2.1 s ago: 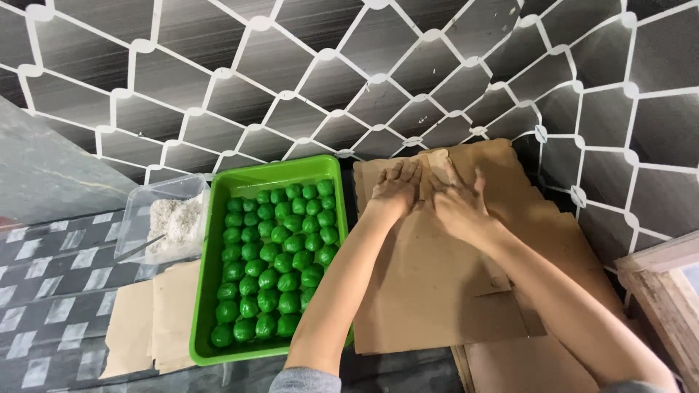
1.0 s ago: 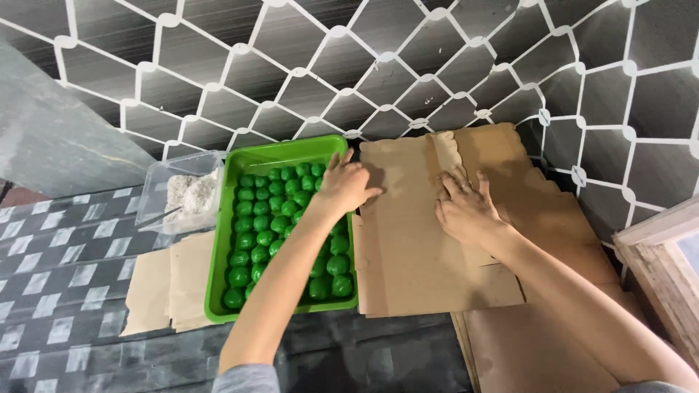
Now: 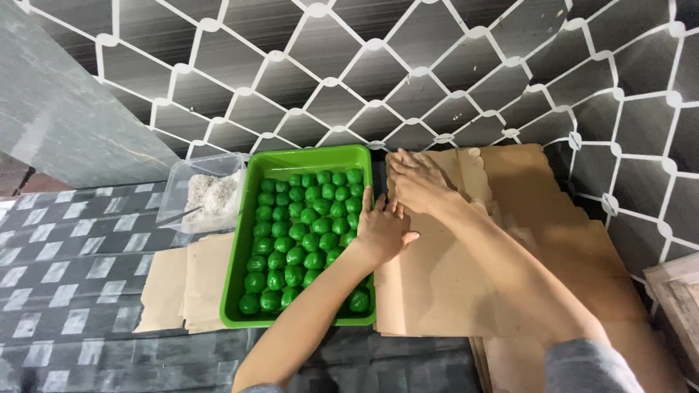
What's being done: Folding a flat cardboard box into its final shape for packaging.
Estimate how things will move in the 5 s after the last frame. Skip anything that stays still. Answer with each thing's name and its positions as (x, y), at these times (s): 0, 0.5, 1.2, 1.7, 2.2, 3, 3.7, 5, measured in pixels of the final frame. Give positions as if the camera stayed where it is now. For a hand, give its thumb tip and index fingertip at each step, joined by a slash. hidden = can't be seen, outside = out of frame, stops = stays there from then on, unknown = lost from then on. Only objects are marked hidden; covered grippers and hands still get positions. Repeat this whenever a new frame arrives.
left hand: (420, 233)/(399, 205) (422, 234)/(399, 206) (424, 251)/(401, 218) (431, 257)/(404, 223) stops
right hand: (398, 190)/(389, 169) (397, 202)/(397, 193) (397, 197)/(405, 201) (398, 211)/(402, 209) (389, 201)/(389, 199) (375, 189)/(391, 186) (383, 186)/(391, 164) (410, 217)/(403, 208)

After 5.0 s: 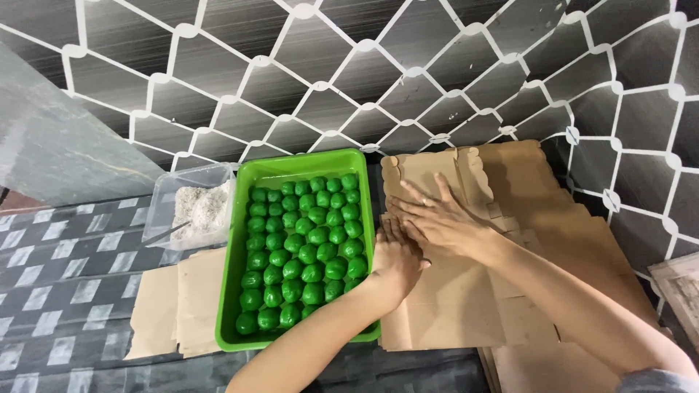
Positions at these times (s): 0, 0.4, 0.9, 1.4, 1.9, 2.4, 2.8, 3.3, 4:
left hand: (431, 264)/(403, 228) (428, 263)/(402, 227) (428, 262)/(407, 234) (433, 262)/(404, 237) (429, 262)/(402, 225) (423, 227)/(422, 217) (398, 189)/(409, 156) (387, 176)/(392, 165) (386, 167)/(399, 163)
right hand: (410, 223)/(402, 214) (391, 186)/(391, 171) (398, 205)/(399, 199) (398, 225)/(397, 216) (386, 185)/(382, 172) (452, 176)/(453, 152) (474, 163)/(464, 141) (464, 171)/(455, 155) (467, 167)/(454, 162)

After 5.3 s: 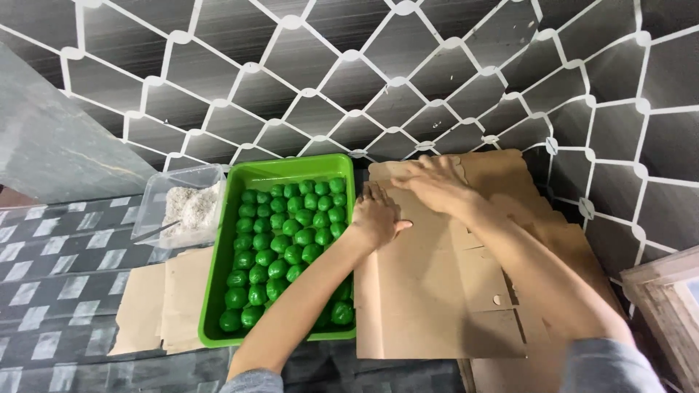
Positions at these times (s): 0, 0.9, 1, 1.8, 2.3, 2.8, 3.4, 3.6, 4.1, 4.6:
brown cardboard box blank with scalloped edges: (422, 247) (421, 245) (423, 245) (421, 245) (419, 245) (424, 246) (425, 242) (426, 239) (445, 222) (440, 234)
left hand: (414, 221)/(384, 195) (415, 223)/(383, 207) (412, 221)/(382, 200) (412, 221)/(384, 198) (411, 220)/(381, 196) (411, 219)/(384, 197) (411, 218)/(379, 192) (415, 211)/(399, 170) (391, 251)/(361, 188) (385, 240)/(384, 232)
right hand: (415, 192)/(399, 187) (393, 191)/(389, 194) (418, 188)/(407, 192) (419, 183)/(413, 187) (378, 191)/(378, 199) (432, 200)/(427, 177) (438, 192)/(436, 184) (445, 185)/(438, 172) (496, 107)/(489, 97) (375, 326)/(388, 285)

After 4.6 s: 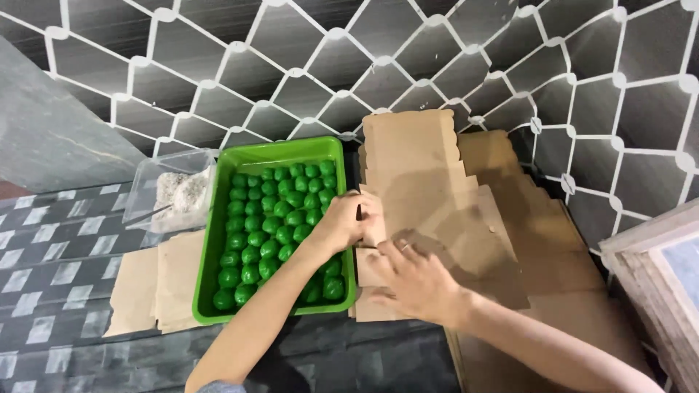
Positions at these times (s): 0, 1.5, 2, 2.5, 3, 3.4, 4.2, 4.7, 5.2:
brown cardboard box blank with scalloped edges: (426, 207) (421, 197) stops
left hand: (374, 216)/(373, 210) (394, 233)/(384, 202) (393, 233)/(381, 201) (394, 231)/(380, 200) stops
right hand: (364, 295)/(376, 256) (403, 243)/(386, 218) (395, 232)/(394, 230) (399, 231)/(391, 219) (398, 232)/(388, 209) (396, 236)/(387, 204) (396, 229)/(387, 220) stops

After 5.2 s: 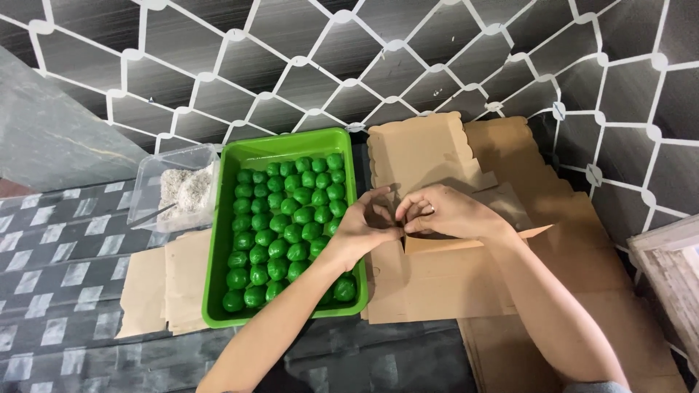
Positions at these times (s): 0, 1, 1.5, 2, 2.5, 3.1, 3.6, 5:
brown cardboard box blank with scalloped edges: (435, 194) (434, 193) (439, 194) (428, 195) (423, 195) (422, 198) (412, 189) (411, 187)
left hand: (406, 234)/(390, 192) (422, 256)/(411, 244) (432, 259)/(407, 228) (518, 241)/(519, 238) (486, 226)/(483, 224) (480, 228)/(466, 219) (467, 233)/(456, 220) (456, 221)/(446, 202)
right hand: (406, 231)/(398, 220) (433, 206)/(435, 206) (514, 207)/(511, 194) (513, 212)/(500, 186) (500, 211)/(490, 195) (481, 215)/(469, 197) (472, 239)/(461, 220) (474, 220)/(463, 209)

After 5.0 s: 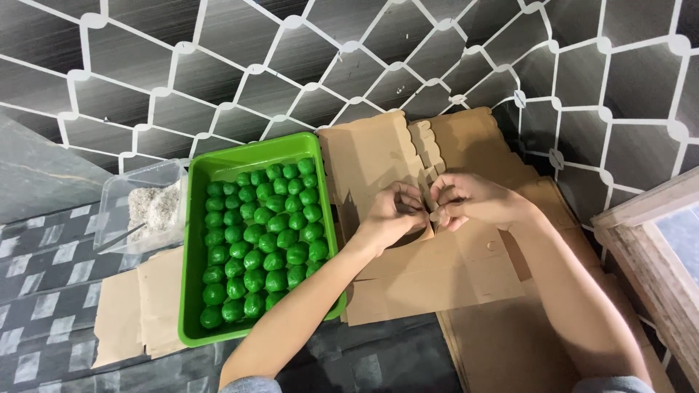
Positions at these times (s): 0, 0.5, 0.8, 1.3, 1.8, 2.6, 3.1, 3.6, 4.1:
left hand: (427, 216)/(417, 197) (429, 224)/(417, 204) (429, 221)/(421, 204) (429, 218)/(427, 207) (429, 217)/(430, 205) (428, 226)/(420, 203) (429, 226)/(421, 204) (424, 223)/(419, 201) (424, 228)/(416, 207)
right hand: (443, 213)/(432, 203) (434, 220)/(431, 206) (434, 219)/(431, 204) (436, 214)/(435, 198) (434, 217)/(434, 197) (433, 225)/(431, 206) (436, 224)/(433, 209) (439, 218)/(427, 201) (435, 224)/(426, 205)

